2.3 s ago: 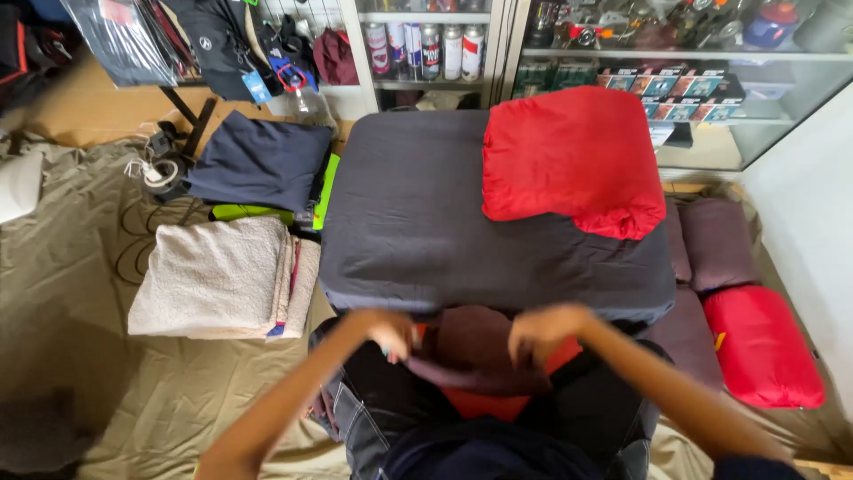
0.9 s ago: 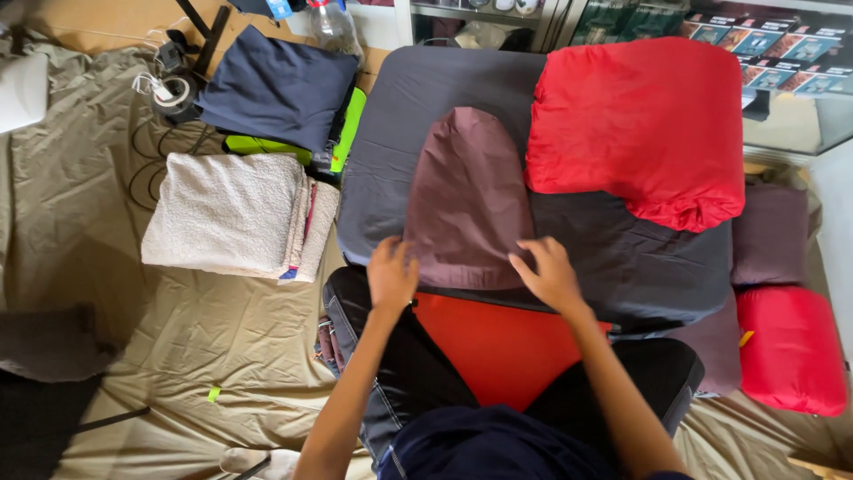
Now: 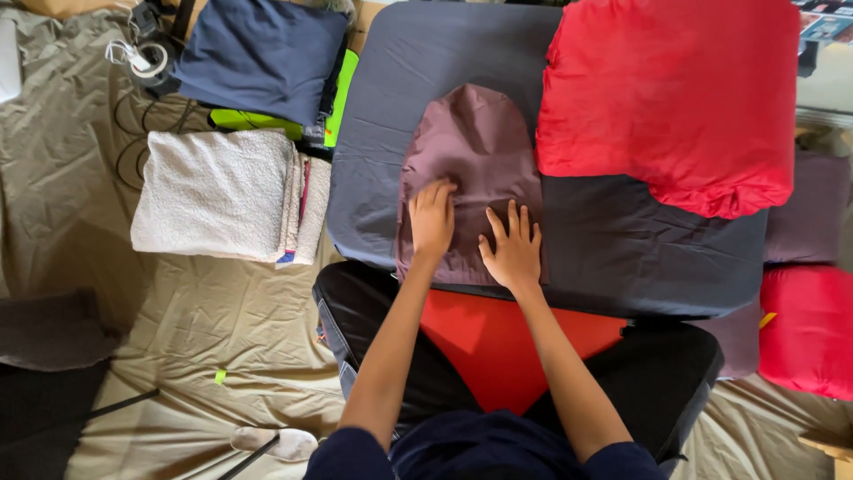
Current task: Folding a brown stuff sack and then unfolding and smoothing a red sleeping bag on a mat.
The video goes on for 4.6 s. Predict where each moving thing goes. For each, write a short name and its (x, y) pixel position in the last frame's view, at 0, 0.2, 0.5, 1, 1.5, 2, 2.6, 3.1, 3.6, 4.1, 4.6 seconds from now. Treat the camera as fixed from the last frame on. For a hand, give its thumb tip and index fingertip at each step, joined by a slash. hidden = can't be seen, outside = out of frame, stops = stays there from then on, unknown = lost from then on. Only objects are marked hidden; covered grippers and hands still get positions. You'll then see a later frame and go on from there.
brown drawstring stuff sack: (469, 187) (470, 181) (473, 182) (471, 186) (472, 182) (473, 182) (482, 211) (479, 221) (478, 226) (482, 225) (459, 209)
left hand: (451, 198)/(456, 189) (450, 188)/(450, 179) (456, 187)/(453, 181) (337, 189)/(332, 186) (451, 204)/(452, 199) (445, 194)/(446, 197) (410, 259)/(405, 256) (458, 208)/(456, 179) (459, 209)/(444, 173) (427, 196)/(425, 176) (396, 148)/(395, 128)
right hand: (481, 237)/(488, 210) (482, 236)/(490, 208) (483, 236)/(491, 207) (483, 238)/(491, 210) (484, 237)/(492, 209) (484, 236)/(492, 210) (547, 258)/(546, 251) (491, 195)/(493, 165) (492, 199)/(510, 161) (518, 162)/(526, 154) (522, 156)/(528, 154)

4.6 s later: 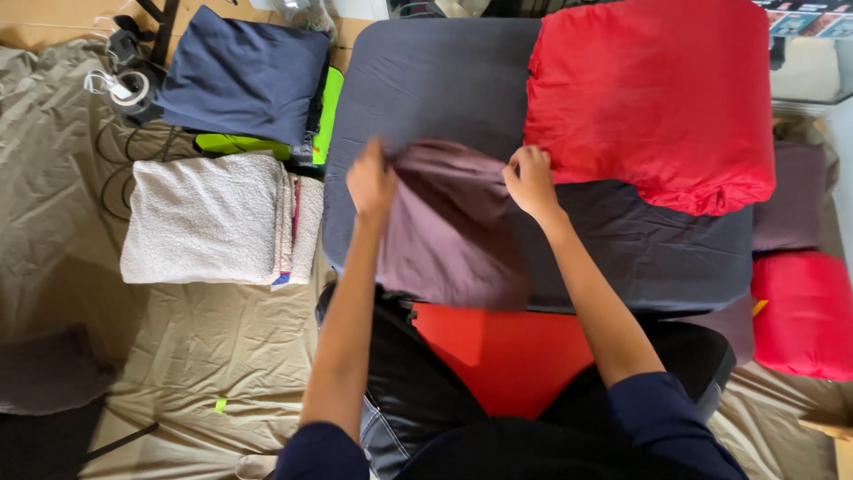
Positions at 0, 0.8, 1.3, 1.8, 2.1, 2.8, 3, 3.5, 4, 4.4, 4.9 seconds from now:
brown drawstring stuff sack: (450, 224) (471, 221) (525, 237) (557, 187) (509, 264) (508, 263) (507, 266) (506, 275) (508, 269) (504, 243) (503, 245)
left hand: (384, 169)/(382, 150) (479, 295)/(485, 290) (410, 209)/(431, 199) (385, 164)/(411, 157) (423, 296)/(436, 290) (432, 321)/(426, 308) (436, 306)/(431, 304) (409, 334)/(403, 327) (406, 312)/(396, 310) (411, 212)/(406, 205) (405, 214)/(410, 213)
right hand: (509, 169)/(514, 167) (585, 186)/(560, 177) (662, 214)/(641, 195) (723, 202)/(723, 196) (633, 323)/(621, 307) (604, 315)/(598, 306) (599, 316)/(596, 307) (605, 317)/(596, 307) (618, 306)/(611, 298) (601, 232)/(606, 231) (593, 226)/(603, 227)

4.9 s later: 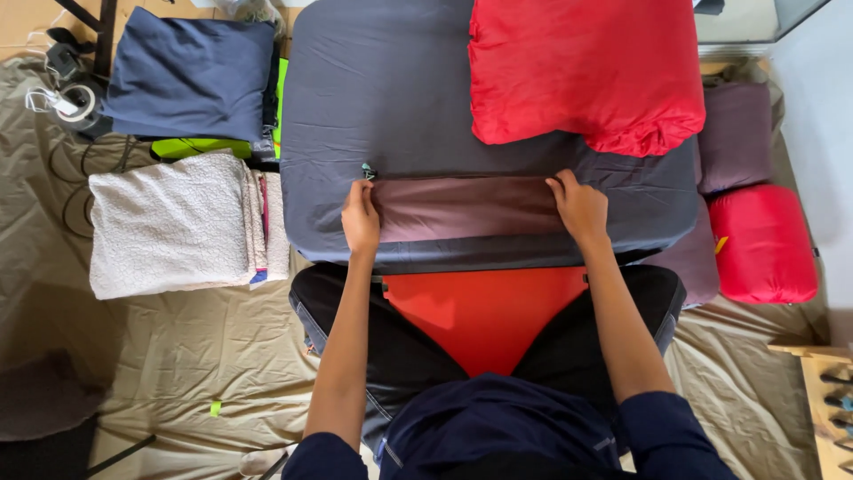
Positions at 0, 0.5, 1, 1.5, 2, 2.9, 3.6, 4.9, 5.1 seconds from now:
brown drawstring stuff sack: (465, 208) (465, 211) (471, 208) (457, 161) (437, 180) (429, 181) (428, 178) (432, 183) (432, 185)
left hand: (365, 188)/(370, 187) (393, 195)/(398, 178) (392, 210)/(387, 191) (380, 106)/(356, 62) (444, 275)/(456, 242) (423, 248)/(414, 240) (422, 263)/(432, 245) (413, 239)/(412, 230) (411, 241)/(416, 234)
right hand: (550, 179)/(560, 179) (509, 193)/(511, 169) (553, 197)/(566, 185) (546, 226)/(531, 220) (472, 249)/(475, 245) (465, 235)/(474, 225) (473, 263)/(453, 243) (464, 225)/(470, 224) (465, 222)/(464, 222)

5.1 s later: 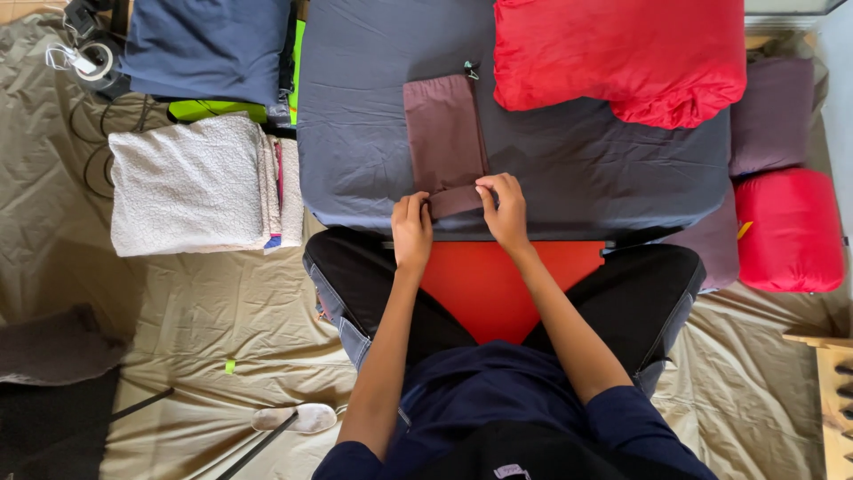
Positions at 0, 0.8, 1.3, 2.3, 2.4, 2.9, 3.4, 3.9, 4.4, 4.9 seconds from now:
brown drawstring stuff sack: (445, 147) (445, 149) (448, 154) (449, 152) (450, 152) (458, 164) (457, 164) (461, 172) stops
left hand: (422, 204)/(427, 197) (438, 224)/(447, 203) (439, 222)/(445, 222) (425, 200)/(425, 200) (426, 203)/(425, 203) (428, 214)/(436, 210) (429, 223)/(443, 211) (433, 217)/(434, 208) (435, 201)/(428, 198) (448, 223)/(452, 205)
right hand: (478, 186)/(477, 186) (484, 203)/(471, 199) (470, 220)/(465, 215) (477, 191)/(477, 189) (478, 192)/(479, 189) (485, 203)/(482, 205) (489, 230)/(477, 209) (490, 224)/(484, 212) (494, 203)/(494, 201) (476, 223)/(475, 206)

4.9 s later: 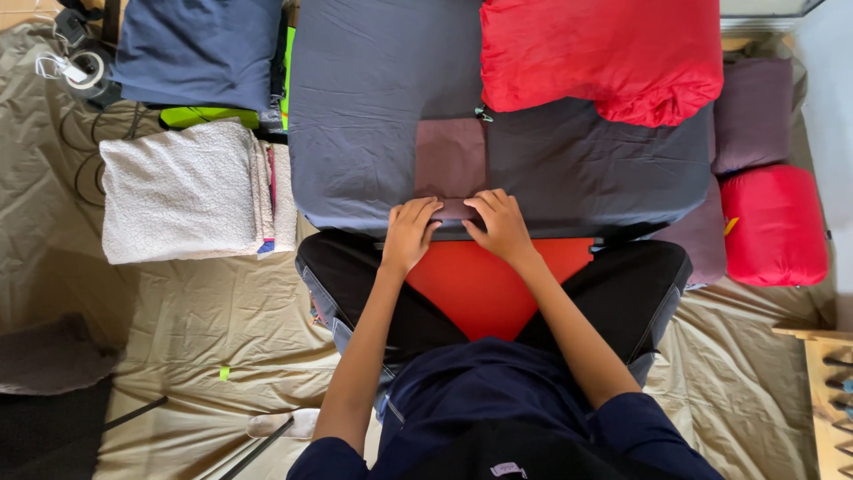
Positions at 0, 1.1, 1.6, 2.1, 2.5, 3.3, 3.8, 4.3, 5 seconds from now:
brown drawstring stuff sack: (450, 171) (450, 178) (451, 192) (452, 187) (453, 188) (455, 200) (455, 196) (454, 195) (458, 201)
left hand: (439, 222)/(442, 204) (428, 205)/(431, 202) (420, 230)/(430, 219) (418, 207)/(420, 203) (444, 217)/(455, 205) (434, 230)/(448, 216) (435, 205)/(437, 199) (446, 216)/(442, 197) (432, 203)/(426, 197)
right hand: (467, 221)/(466, 204) (476, 198)/(480, 194) (478, 231)/(476, 214) (478, 194)/(481, 193) (478, 201)/(470, 200) (481, 230)/(471, 218) (478, 201)/(477, 193) (484, 207)/(472, 196) (479, 198)/(484, 191)

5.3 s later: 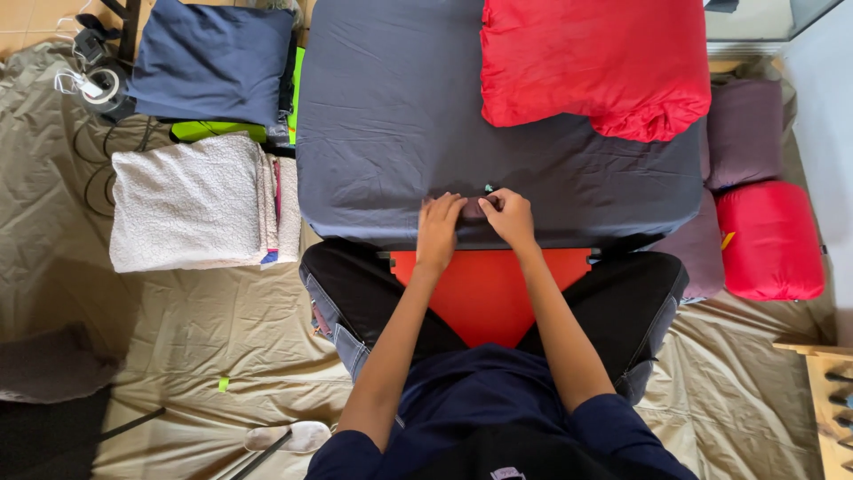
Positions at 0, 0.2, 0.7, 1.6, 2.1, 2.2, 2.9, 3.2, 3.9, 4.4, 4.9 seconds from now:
brown drawstring stuff sack: (469, 208) (473, 206) (456, 188) (478, 231) (465, 228) (463, 225) (476, 246) (442, 211) (500, 274) (491, 219) (504, 237)
left hand: (449, 221)/(465, 200) (468, 221)/(467, 195) (454, 201)/(458, 192) (482, 248)/(481, 239) (463, 241)/(465, 234) (462, 238)/(466, 228) (491, 257)/(491, 250) (439, 198)/(446, 198) (514, 267)/(509, 273) (484, 202)/(490, 192) (486, 201)/(501, 210)
right hand: (481, 202)/(487, 199) (480, 199)/(493, 188) (505, 161)/(506, 156) (569, 165)/(557, 178) (581, 180)/(572, 195) (554, 204)/(558, 214) (600, 159)/(587, 196) (578, 185)/(572, 218) (542, 183)/(544, 207) (520, 207)/(512, 201) (505, 220)/(516, 211)

